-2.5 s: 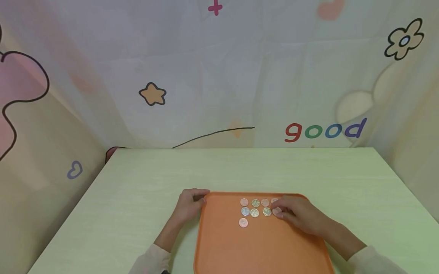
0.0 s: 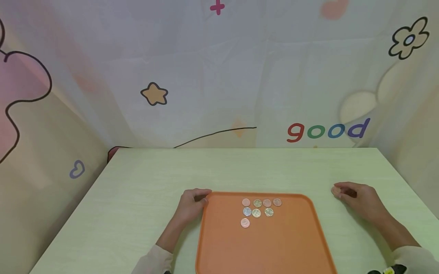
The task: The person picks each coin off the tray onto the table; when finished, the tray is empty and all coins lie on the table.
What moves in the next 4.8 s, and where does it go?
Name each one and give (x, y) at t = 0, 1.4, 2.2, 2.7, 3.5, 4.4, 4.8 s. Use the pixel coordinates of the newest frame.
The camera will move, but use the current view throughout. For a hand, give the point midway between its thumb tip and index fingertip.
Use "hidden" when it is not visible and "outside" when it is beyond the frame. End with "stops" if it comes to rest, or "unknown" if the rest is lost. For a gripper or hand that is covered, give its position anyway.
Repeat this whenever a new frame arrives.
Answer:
right hand: (329, 185) (331, 188) (319, 187) (298, 190) (278, 200) (275, 201) (275, 202)

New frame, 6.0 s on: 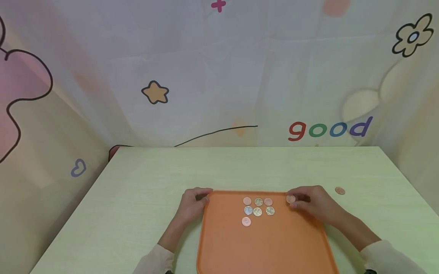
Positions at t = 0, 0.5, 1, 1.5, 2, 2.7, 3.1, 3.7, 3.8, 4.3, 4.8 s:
copper coin: (291, 199) (311, 190) (339, 187) (352, 190) stops
right hand: (285, 197) (307, 187) (332, 182) (345, 186) (345, 187) (344, 187) (344, 187) (342, 181) (338, 179) (302, 180) (266, 197)

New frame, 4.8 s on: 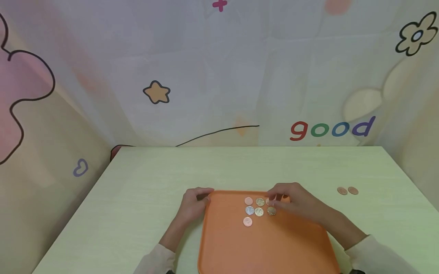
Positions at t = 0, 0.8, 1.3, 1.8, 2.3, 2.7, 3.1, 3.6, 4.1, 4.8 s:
copper coin: (248, 221) (248, 221) (247, 221) (247, 221) (247, 220) (247, 215) (256, 205) (270, 194) (291, 187) (342, 180)
right hand: (267, 197) (248, 217) (247, 219) (247, 217) (247, 218) (247, 213) (252, 203) (267, 190) (288, 184) (336, 177)

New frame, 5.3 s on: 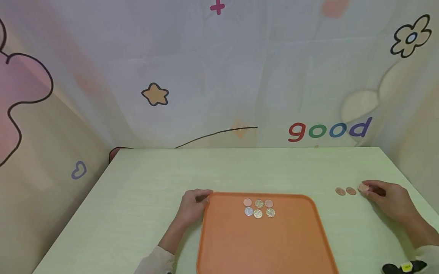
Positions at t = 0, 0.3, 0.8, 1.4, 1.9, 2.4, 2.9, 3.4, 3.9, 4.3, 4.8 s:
right hand: (355, 184) (354, 186) (353, 187) (354, 187) (355, 186) (353, 182) (335, 179) (311, 183) (284, 196) (273, 201) (270, 206)

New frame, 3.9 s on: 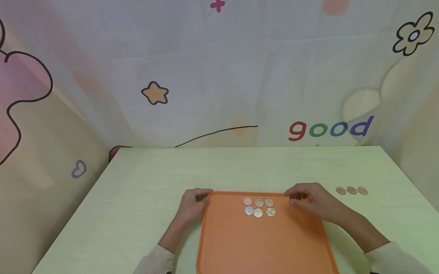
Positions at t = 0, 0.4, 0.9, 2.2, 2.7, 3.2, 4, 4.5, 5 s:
gold coin: (271, 212) (271, 212) (271, 212) (273, 213) (273, 212) (274, 212) (282, 202) (294, 197) (310, 196)
right hand: (284, 195) (273, 201) (271, 205) (270, 208) (268, 211) (269, 209) (277, 198) (289, 194) (305, 193)

